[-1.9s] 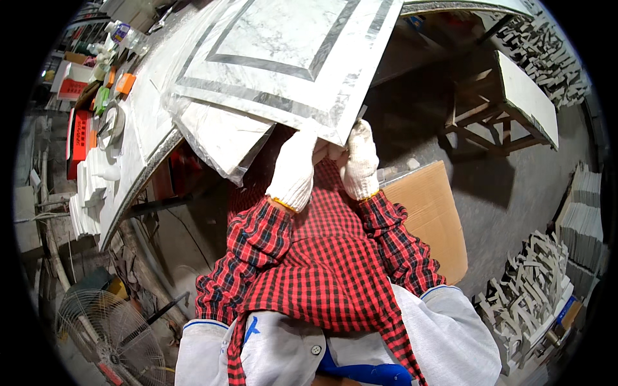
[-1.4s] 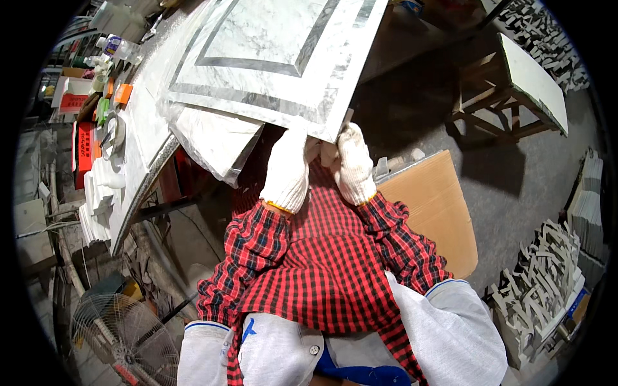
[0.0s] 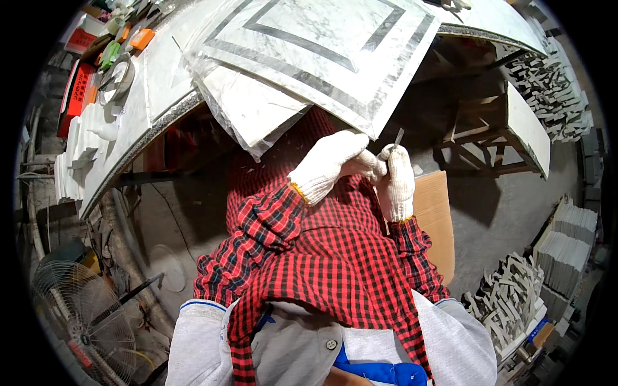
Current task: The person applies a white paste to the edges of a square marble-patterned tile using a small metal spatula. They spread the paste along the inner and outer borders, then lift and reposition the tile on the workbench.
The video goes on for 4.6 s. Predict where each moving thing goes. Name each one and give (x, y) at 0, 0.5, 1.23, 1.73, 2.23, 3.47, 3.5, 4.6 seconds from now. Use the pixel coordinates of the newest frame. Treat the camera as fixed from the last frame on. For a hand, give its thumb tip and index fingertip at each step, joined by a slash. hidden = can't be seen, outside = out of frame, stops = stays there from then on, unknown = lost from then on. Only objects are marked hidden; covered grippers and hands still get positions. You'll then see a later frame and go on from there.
small metal spatula blade: (399, 138) (410, 135) (411, 132) (394, 129) (378, 136) (422, 138) (422, 138) (402, 75)
clear plastic sheet: (237, 108) (237, 108) (237, 108) (237, 108) (237, 108) (237, 108) (237, 108) (225, 102)
left hand: (362, 137)/(372, 146) (384, 139)/(381, 152) (385, 175)/(373, 189) (332, 113)/(338, 111) (325, 119)/(328, 112) (380, 144)/(382, 150) (380, 144)/(382, 150) (260, 114)/(272, 108)
right hand: (396, 149)/(386, 151) (408, 146)/(398, 147) (410, 143)/(401, 145) (390, 138)/(373, 139) (367, 147)/(352, 152) (418, 149)/(407, 150) (419, 149)/(407, 150) (407, 89)/(396, 89)

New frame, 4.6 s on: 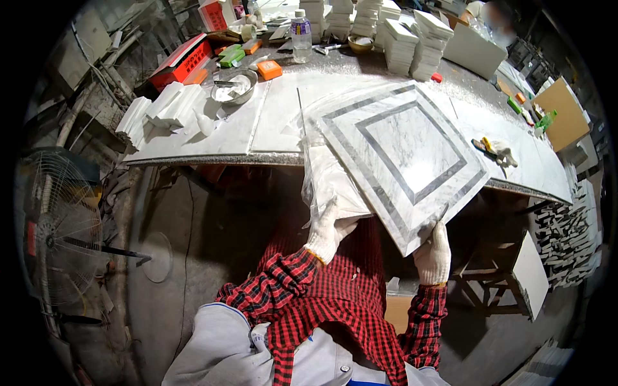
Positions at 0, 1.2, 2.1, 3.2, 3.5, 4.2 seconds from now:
square marble tile with gray borders: (408, 150) (401, 151) (412, 165) (397, 150) (390, 146) (380, 154)
small metal spatula blade: (443, 212) (427, 220) (449, 223) (404, 213) (403, 233) (420, 100)
clear plastic sheet: (323, 179) (313, 161) (309, 181) (288, 124) stops
plain white square slab: (340, 185) (295, 123) stops
left hand: (333, 197)/(340, 196) (321, 113)/(310, 97) (301, 103)/(303, 100) (329, 207)/(341, 209) (318, 202)/(328, 202) (269, 194)/(317, 193)
right hand: (442, 224)/(435, 221) (423, 227)/(414, 229) (449, 232)/(440, 230) (404, 226)/(391, 226) (412, 236)/(396, 247) (425, 107)/(424, 107)

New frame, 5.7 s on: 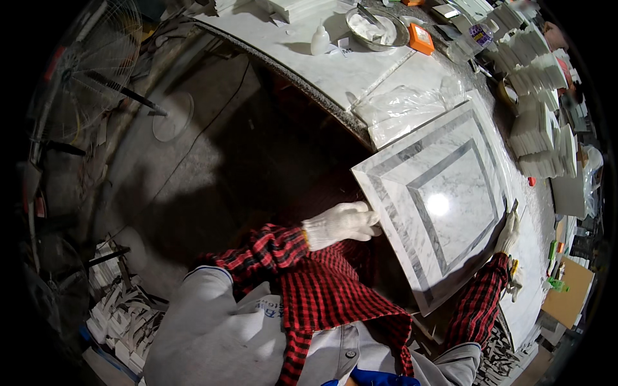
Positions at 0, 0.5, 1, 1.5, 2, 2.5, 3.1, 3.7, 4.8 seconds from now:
square marble tile with gray borders: (452, 205) (458, 202) (469, 208) (487, 216) (491, 217) (491, 214) (490, 215) (453, 206) (439, 183)
small metal spatula blade: (514, 207) (516, 213) (518, 223) (518, 234) (519, 232) (518, 232) (518, 232) (510, 250) (413, 49)
left hand: (375, 214)/(381, 217) (385, 187)/(392, 186) (359, 162)/(370, 160) (365, 161)/(371, 157) (362, 163)/(368, 168) (368, 160)/(377, 163) (369, 159)/(378, 165) (347, 173)/(357, 171) (349, 163)/(359, 161)
right hand: (511, 213)/(510, 210) (513, 219)/(511, 217) (515, 228)/(512, 229) (515, 235)/(513, 239) (516, 236)/(513, 241) (514, 235)/(511, 239) (514, 232)/(511, 237) (505, 257)/(505, 249) (428, 61)/(426, 60)

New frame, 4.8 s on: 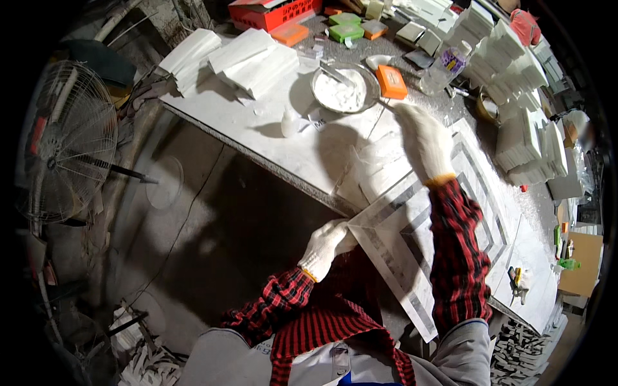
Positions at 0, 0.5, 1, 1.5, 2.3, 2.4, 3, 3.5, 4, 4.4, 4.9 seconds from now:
square marble tile with gray borders: (430, 227) (434, 228) (447, 232) (452, 240) (520, 210) (535, 204) (555, 185) (541, 171) (562, 162) (543, 198) (479, 237)
left hand: (342, 227)/(351, 221) (339, 232)/(348, 227) (349, 232)/(358, 217) (348, 237)/(360, 220) (467, 172)/(458, 137) (485, 160)/(466, 121) (535, 130)/(527, 114) (532, 122)/(523, 111) (569, 120)/(557, 108) (541, 181)/(533, 166) (439, 253)/(429, 243)
right hand: (402, 116)/(400, 113) (392, 126)/(390, 110) (401, 318)/(426, 301) (409, 291)/(420, 278) (534, 279)/(544, 261) (550, 266)/(557, 256) unknown

